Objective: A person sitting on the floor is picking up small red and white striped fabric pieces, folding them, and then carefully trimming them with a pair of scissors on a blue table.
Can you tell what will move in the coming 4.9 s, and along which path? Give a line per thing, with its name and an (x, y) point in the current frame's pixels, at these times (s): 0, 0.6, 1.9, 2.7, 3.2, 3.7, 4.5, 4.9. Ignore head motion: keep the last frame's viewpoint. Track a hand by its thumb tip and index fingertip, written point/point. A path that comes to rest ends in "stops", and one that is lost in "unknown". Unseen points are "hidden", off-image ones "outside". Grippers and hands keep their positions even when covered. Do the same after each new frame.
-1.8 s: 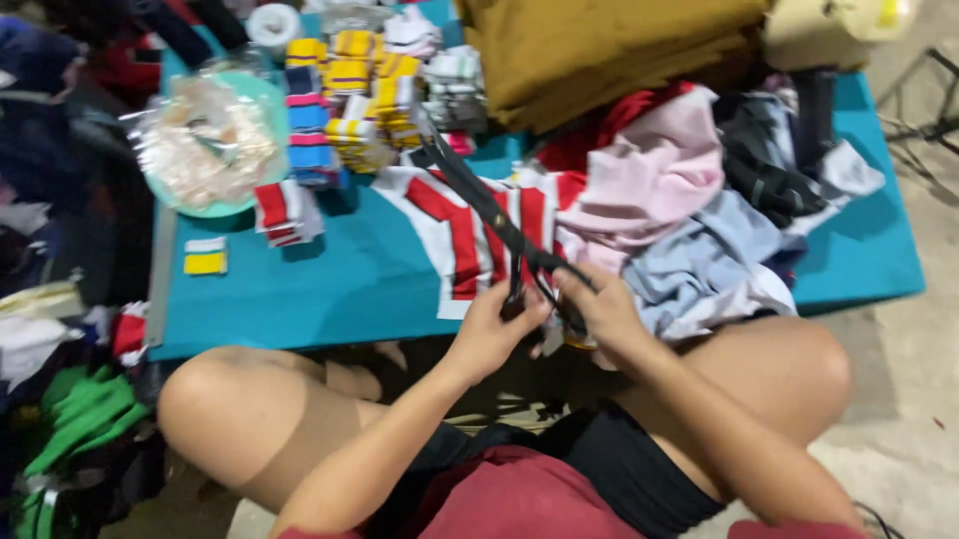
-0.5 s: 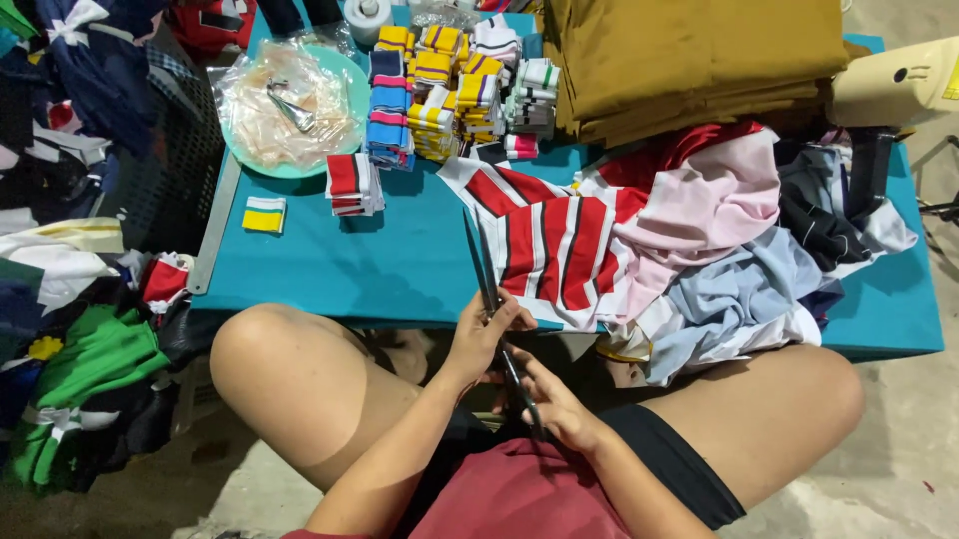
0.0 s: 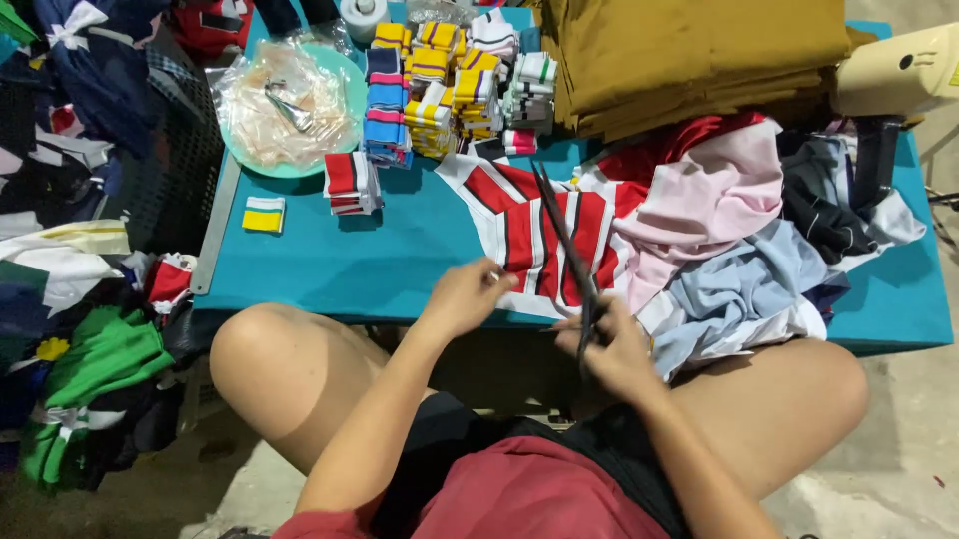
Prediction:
large black scissors: (574, 269) (584, 202) (612, 232) (618, 226) (605, 215) (643, 256) (556, 348) (553, 345)
red and white striped fabric: (539, 237) (530, 229) (549, 225) (540, 228) (537, 232) (544, 228) (546, 216) (546, 214)
left hand: (510, 282)/(498, 278) (497, 240)/(488, 232) (539, 285)/(537, 240) (518, 265)/(526, 240) (519, 283)/(541, 276) (525, 273)/(540, 259) (525, 247)/(532, 221) (524, 260)/(529, 209)
right hand: (554, 341)/(582, 311) (587, 270)/(608, 234) (567, 280)/(597, 272) (585, 280)/(627, 264) (596, 271)/(624, 250) (610, 318)/(628, 287) (582, 431)/(554, 380) (573, 425)/(546, 371)

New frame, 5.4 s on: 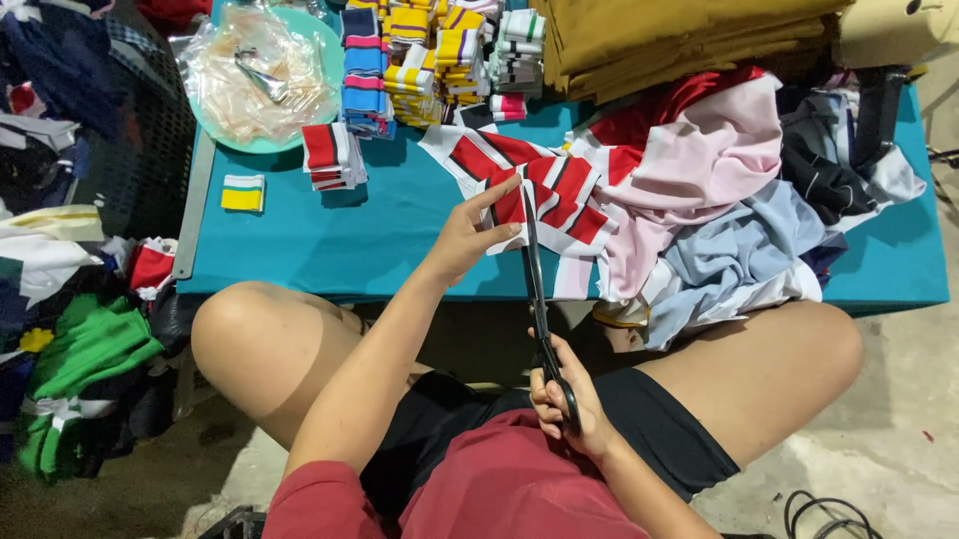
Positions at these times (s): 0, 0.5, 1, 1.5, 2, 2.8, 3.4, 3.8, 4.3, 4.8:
large black scissors: (539, 311) (539, 308) (535, 309) (539, 306) (535, 306) (538, 302) (541, 298) (541, 299) (562, 310) (668, 216)
left hand: (519, 233)/(519, 181) (521, 250)/(524, 189) (517, 235)/(519, 190) (534, 255)/(518, 184) (526, 239)/(515, 187) (535, 249)/(519, 190) (536, 252)/(515, 188) (537, 254)/(514, 189) (483, 220)/(495, 203) (503, 231)/(513, 205)
right hand: (546, 383)/(531, 328) (538, 382)/(532, 328) (524, 377)/(527, 330) (531, 369)/(529, 330) (526, 366)/(528, 326) (524, 360)/(528, 321) (533, 356)/(532, 313) (526, 351)/(530, 313) (565, 382)/(584, 335) (609, 306)/(662, 255)

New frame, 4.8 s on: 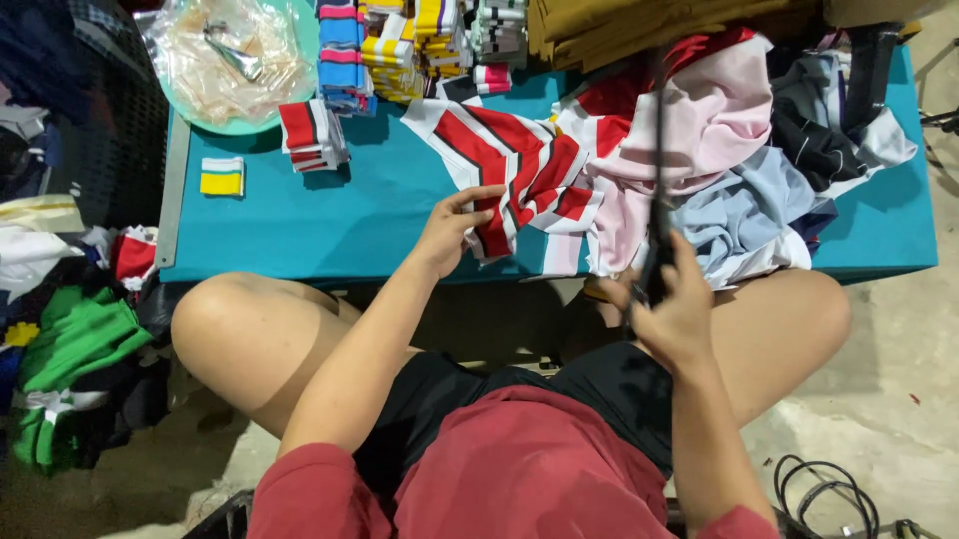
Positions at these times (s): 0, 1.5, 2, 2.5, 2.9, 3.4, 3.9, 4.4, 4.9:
large black scissors: (659, 195) (633, 135) (643, 136) (641, 136) (636, 138) (643, 138) (653, 138) (574, 201) (609, 182)
red and white striped fabric: (517, 172) (529, 177) (536, 181) (532, 171) (527, 174) (531, 172) (537, 170) stops
left hand: (492, 214)/(502, 188) (485, 147)/(481, 138) (510, 114)/(489, 115) (491, 165)/(476, 161) (514, 212)/(496, 200) (522, 206)/(520, 203) (510, 194)/(494, 225) (509, 218)/(532, 199) (492, 216)/(517, 194)
right hand: (600, 288)/(654, 235) (602, 205)/(641, 158) (607, 203)/(650, 159) (605, 203)/(649, 159) (604, 205)/(643, 159) (607, 201)/(652, 159) (604, 215)/(644, 170) (559, 255)/(571, 220) (598, 226)/(606, 199)

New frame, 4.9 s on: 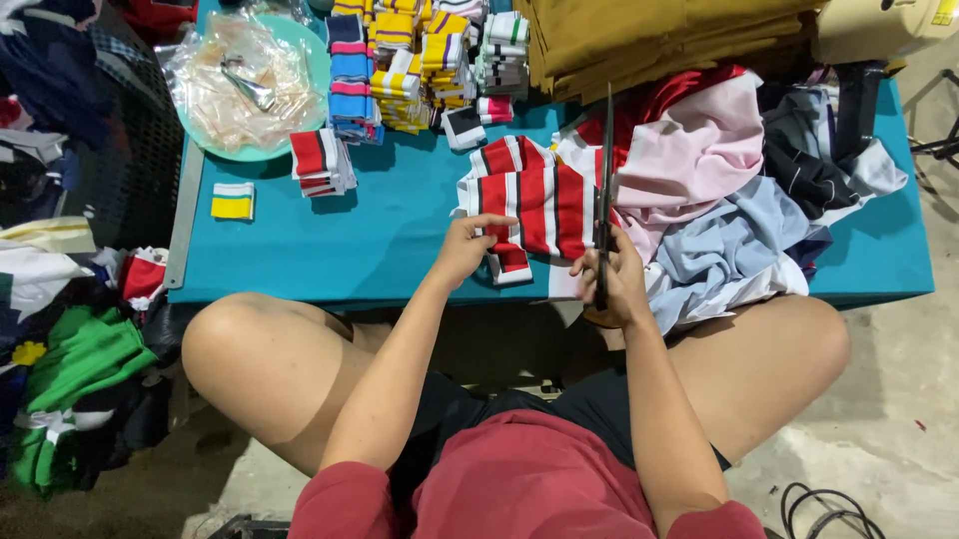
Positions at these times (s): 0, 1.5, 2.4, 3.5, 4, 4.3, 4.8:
large black scissors: (604, 207) (612, 202) (582, 220) (541, 198) (596, 182) (595, 226) (581, 206)
left hand: (490, 239)/(514, 218) (515, 232)/(524, 224) (492, 222)/(503, 196) (489, 220)/(506, 199) (506, 226)/(525, 206) (488, 218)/(516, 211) (510, 233)/(514, 187)
right hand: (593, 250)/(601, 223) (612, 234)/(601, 216) (577, 275)/(584, 234) (519, 252)/(552, 212) (560, 244)/(603, 205) (598, 282)/(582, 251) (562, 255)/(574, 222)

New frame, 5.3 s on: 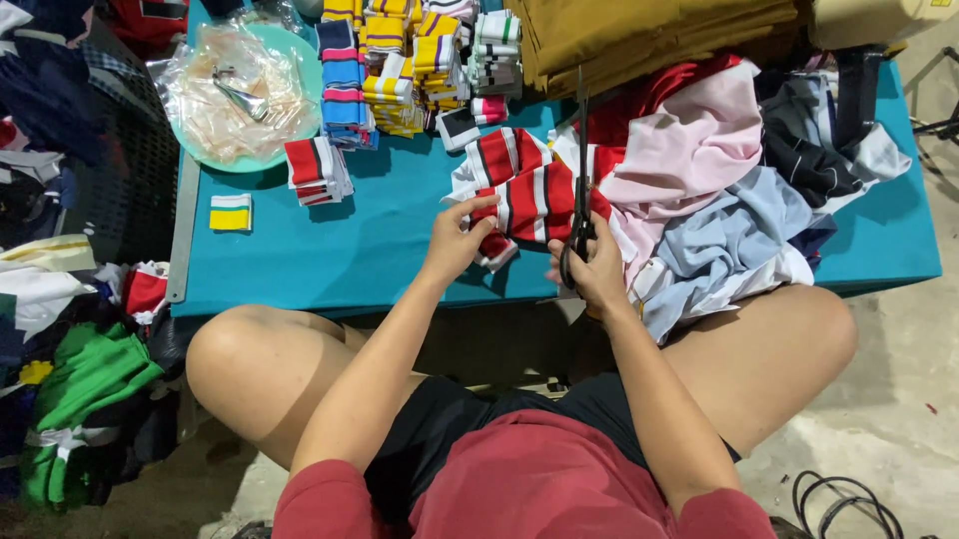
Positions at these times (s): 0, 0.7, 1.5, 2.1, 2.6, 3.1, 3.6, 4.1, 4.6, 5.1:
large black scissors: (581, 192) (567, 287) (591, 214) (629, 149) (641, 183) (654, 193) stops
red and white striped fabric: (527, 195) (533, 199) (528, 203) (525, 208) (527, 207) (523, 199) (519, 199) (520, 205) (520, 216) (520, 209)
left hand: (492, 219)/(501, 196) (497, 218)/(503, 188) (501, 222)/(510, 193) (478, 244)/(494, 232) (489, 233)/(507, 221) (497, 226)/(500, 186) (486, 250)/(501, 219) (513, 191)/(511, 172) (520, 184)/(519, 181) (526, 157)/(526, 140)
right hand: (551, 241)/(579, 215) (571, 359)/(571, 302) (621, 308)/(633, 220) (678, 211)/(662, 146) (684, 236)/(680, 193) (560, 250)/(565, 189) (576, 210)/(563, 193) (563, 257)/(560, 221) (564, 247)/(564, 219) (563, 210)/(575, 172)

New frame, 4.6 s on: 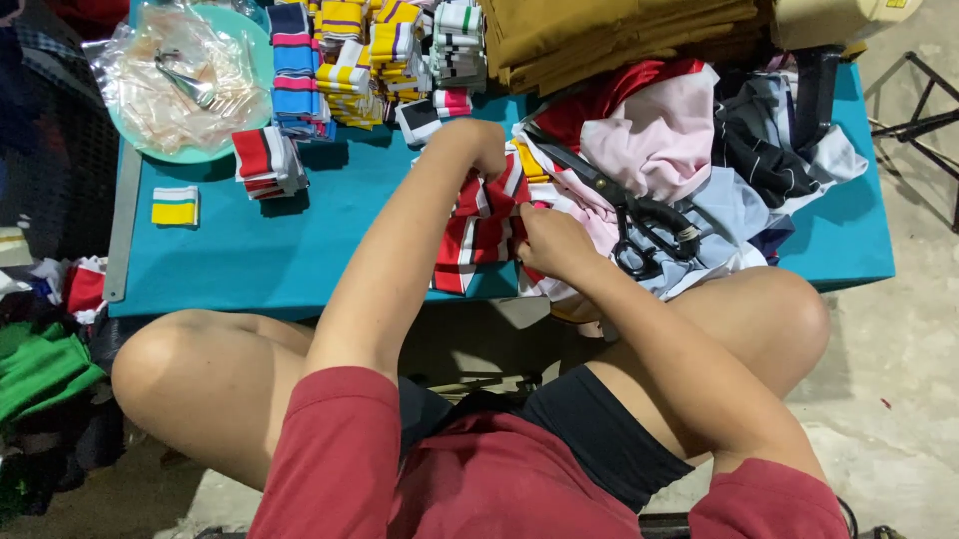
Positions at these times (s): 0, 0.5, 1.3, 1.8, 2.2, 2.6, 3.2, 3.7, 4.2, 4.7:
large black scissors: (614, 193) (614, 193) (614, 193) (614, 193) (609, 185) (606, 185) (538, 199) (442, 305) (445, 312) (505, 306)
red and white striped fabric: (482, 214) (481, 206) (476, 181) stops
left hand: (483, 181)/(482, 177) (488, 153)/(487, 135) (443, 203)/(437, 197) (418, 194)/(425, 203) (433, 218)/(414, 207) (429, 215)/(416, 211) (547, 303)/(528, 307) (445, 249)/(452, 232) (458, 264)/(455, 254) (448, 221)/(441, 246)
right hand: (526, 245)/(527, 217) (523, 208)/(534, 169) (539, 220)/(545, 208) (560, 198)/(564, 152) (614, 210)/(627, 186) (618, 213)/(635, 192) (563, 240)/(565, 224) (480, 350)/(457, 343) (516, 402)/(474, 351) (521, 386)/(503, 331)

